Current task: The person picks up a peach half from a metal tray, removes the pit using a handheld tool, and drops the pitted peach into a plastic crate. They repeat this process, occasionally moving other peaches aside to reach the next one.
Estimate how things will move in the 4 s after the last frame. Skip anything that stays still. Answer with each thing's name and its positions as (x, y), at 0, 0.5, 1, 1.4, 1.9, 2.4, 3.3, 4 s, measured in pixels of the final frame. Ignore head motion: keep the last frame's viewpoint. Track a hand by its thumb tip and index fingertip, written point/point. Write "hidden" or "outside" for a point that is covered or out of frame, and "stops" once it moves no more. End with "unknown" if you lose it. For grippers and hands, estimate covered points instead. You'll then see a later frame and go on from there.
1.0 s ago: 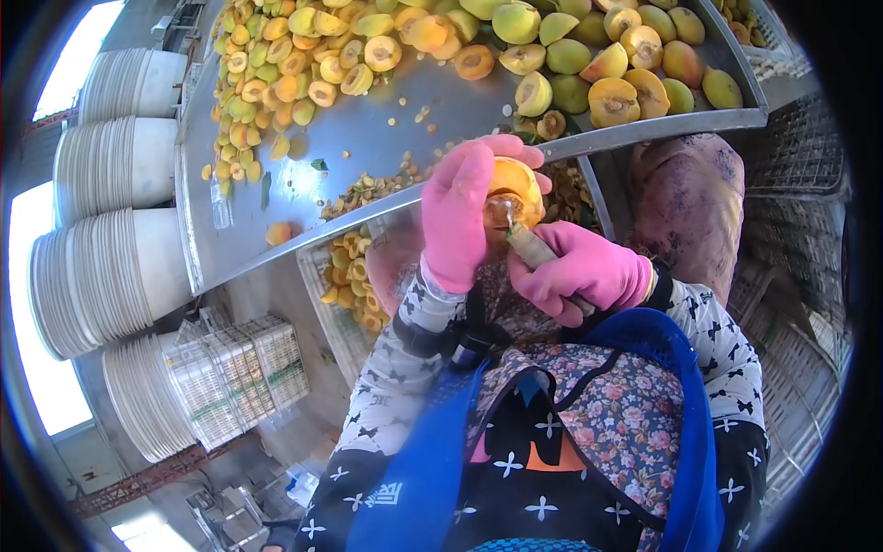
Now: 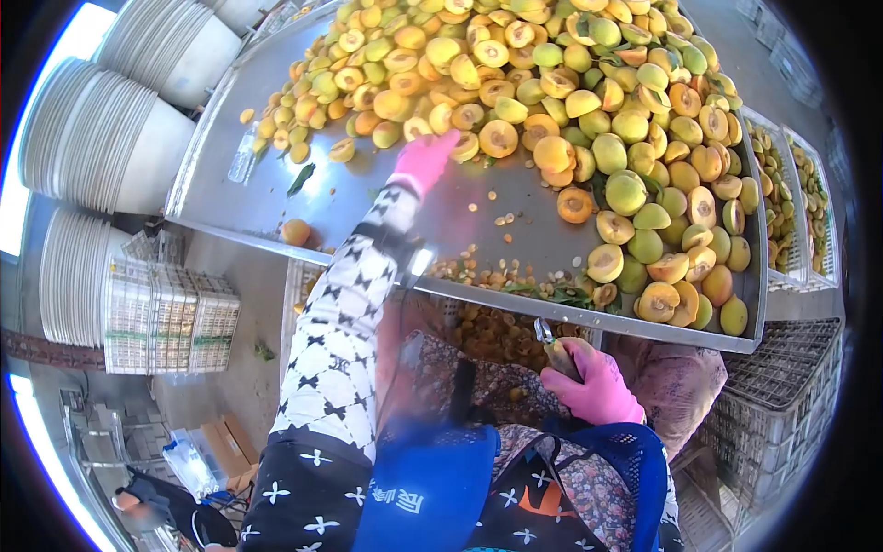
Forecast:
metal pitting tool with handle: (556, 353) (562, 346) (572, 361) (554, 357) (552, 361) (568, 362) (598, 355) (564, 345)
yellow peach half: (462, 145) (503, 260) (555, 341) (548, 334) (563, 340) (572, 341) (569, 317) (565, 327)
left hand: (457, 135)/(447, 141) (508, 259)/(507, 233) (568, 341)/(576, 308) (562, 330)/(566, 301) (567, 312)/(583, 314) (589, 311)/(595, 309) (554, 304)/(592, 278) (582, 330)/(582, 298)
right hand: (547, 375)/(556, 347) (546, 372)/(559, 330) (557, 374)/(578, 352) (542, 381)/(560, 369) (541, 391)/(557, 374) (557, 383)/(566, 369) (586, 367)/(606, 351) (557, 366)/(571, 351)

